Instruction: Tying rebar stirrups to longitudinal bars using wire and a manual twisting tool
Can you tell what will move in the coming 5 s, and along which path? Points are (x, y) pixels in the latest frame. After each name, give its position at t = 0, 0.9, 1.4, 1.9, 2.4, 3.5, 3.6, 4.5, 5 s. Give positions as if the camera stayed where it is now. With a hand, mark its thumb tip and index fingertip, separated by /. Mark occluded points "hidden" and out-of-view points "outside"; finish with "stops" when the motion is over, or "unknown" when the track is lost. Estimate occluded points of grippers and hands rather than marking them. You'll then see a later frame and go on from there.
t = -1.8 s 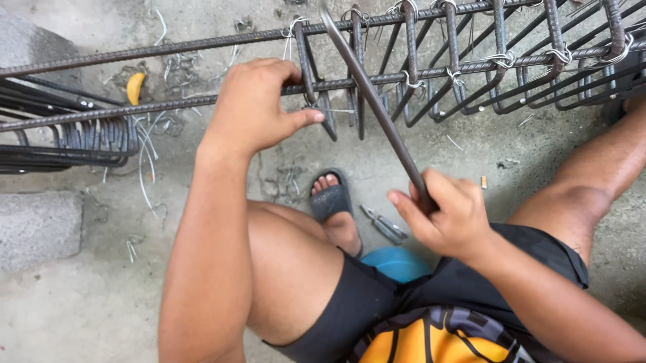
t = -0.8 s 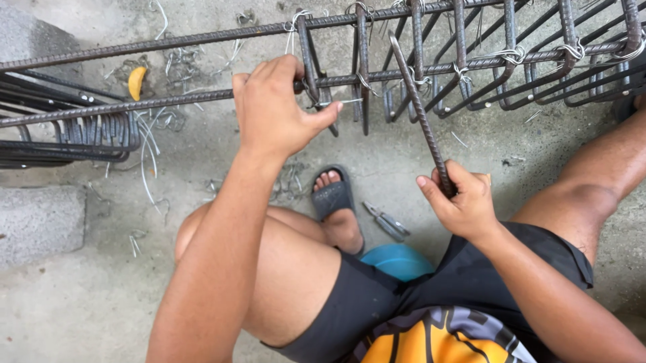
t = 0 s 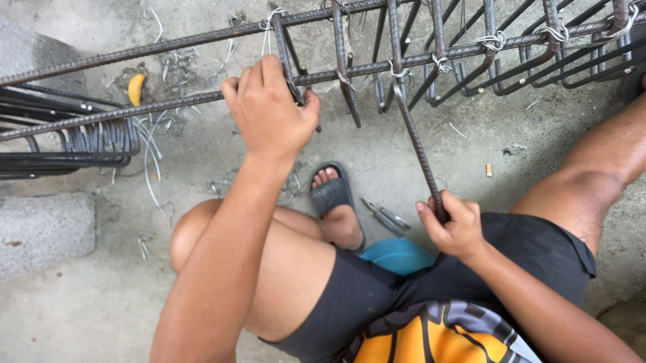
rebar hook twisting tool with loop handle: (420, 153) (403, 179) (388, 176) (379, 155) (377, 157) (377, 164) (381, 162) (369, 173) (361, 170)
left hand: (304, 90)/(282, 72) (303, 122)/(284, 86) (312, 108)/(292, 72) (306, 91)/(288, 82) (306, 85)/(287, 79) (321, 107)/(287, 74) (319, 103)/(286, 79) (314, 97)/(290, 81) (309, 87)/(288, 78)
right hand: (421, 206)/(434, 216) (412, 218)/(424, 228) (409, 211)/(416, 223) (404, 199)/(410, 207) (401, 199)/(411, 209) (402, 204)/(409, 223) (405, 204)/(408, 223) (398, 196)/(390, 224) (379, 198)/(384, 221)

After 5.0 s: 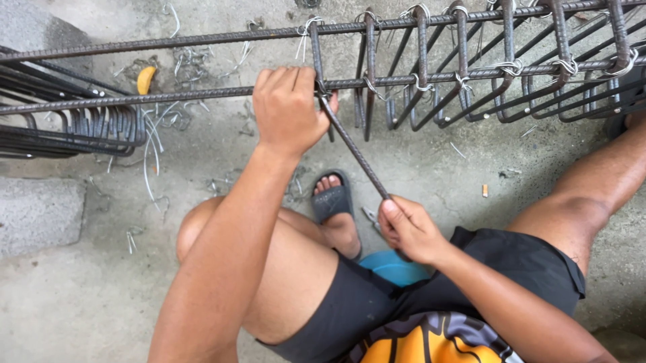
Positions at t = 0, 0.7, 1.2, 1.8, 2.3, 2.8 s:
rebar hook twisting tool with loop handle: (370, 175) (387, 170) (376, 178) (408, 158) (389, 179) (395, 174)
right hand: (386, 204)/(389, 227) (404, 191)/(435, 198) (425, 180)/(437, 186) (418, 178)/(441, 191) (411, 196)/(408, 223) (412, 203)/(437, 199)

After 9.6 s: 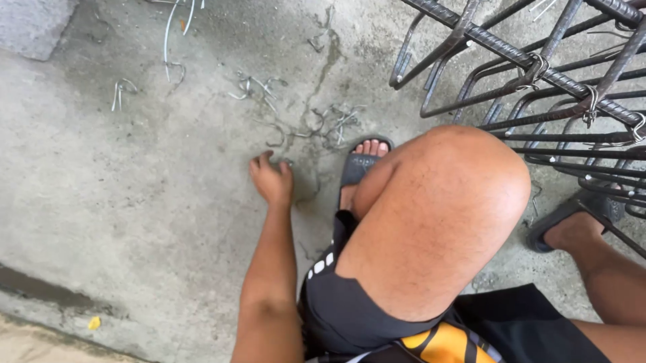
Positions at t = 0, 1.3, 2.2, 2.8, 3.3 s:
rebar hook twisting tool with loop handle: (618, 233) (618, 228) hidden hidden (642, 278)
short piece of silver tie wire: (252, 88) (252, 88) (252, 88) (247, 88) (272, 107)
left hand: (284, 165)/(272, 154) (290, 121)/(287, 114) (297, 126)/(286, 118) (296, 98)/(272, 81) (280, 122)/(276, 118)
right hand: (615, 244)/(620, 232) (595, 199)/(563, 187) unknown

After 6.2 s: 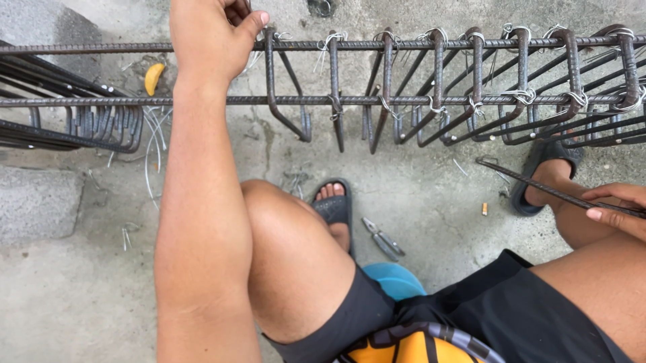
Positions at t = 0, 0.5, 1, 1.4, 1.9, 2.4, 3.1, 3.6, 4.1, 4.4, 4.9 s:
rebar hook twisting tool with loop handle: hidden (557, 194) (573, 209) (501, 217) (505, 205) (501, 183) (481, 174) (489, 235) (523, 164) (498, 170) (488, 188)
short piece of silver tie wire: (247, 8) (265, 10) (320, 7) (406, 1) (428, 31) (426, 31) (406, 12) outside outside (418, 17) hidden
left hand: (259, 19)/(246, 23) (267, 22)/(260, 24) unknown

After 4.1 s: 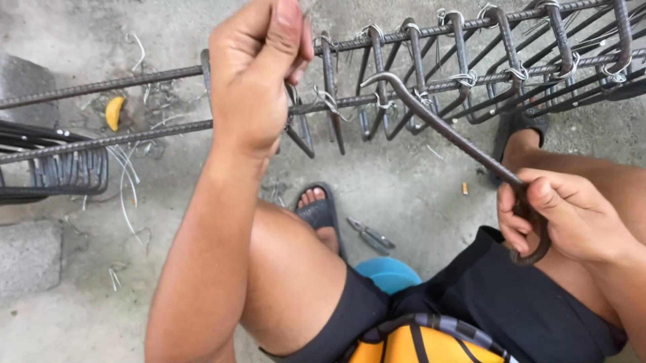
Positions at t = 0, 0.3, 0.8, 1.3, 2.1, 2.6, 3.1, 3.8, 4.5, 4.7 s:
rebar hook twisting tool with loop handle: (472, 151) (451, 160) (445, 179) (442, 175) (437, 198) (444, 162) (398, 214) (399, 212) (395, 213) (391, 212)
short piece of silver tie wire: (305, 18) (314, 38) hidden hidden hidden (164, 43) (199, 81) (202, 75) (206, 70) hidden
left hand: (288, 9)/(308, 42) (294, 33)/(315, 65) (335, 43)/(341, 83) (363, 57)/(354, 96) (288, 65)/(293, 121) (166, 57)/(174, 61) (193, 93)/(194, 101) (229, 67)/(237, 93) (201, 72)/(195, 73) (212, 97)/(213, 97)
right hand: (534, 184)/(508, 211) (510, 188)/(494, 217) (499, 198)/(493, 232) (484, 207)/(503, 224) (490, 207)/(503, 241) (485, 188)/(484, 215) (446, 243)/(429, 242) (433, 242)/(424, 239) (428, 243)/(423, 242) (425, 243)/(424, 242)

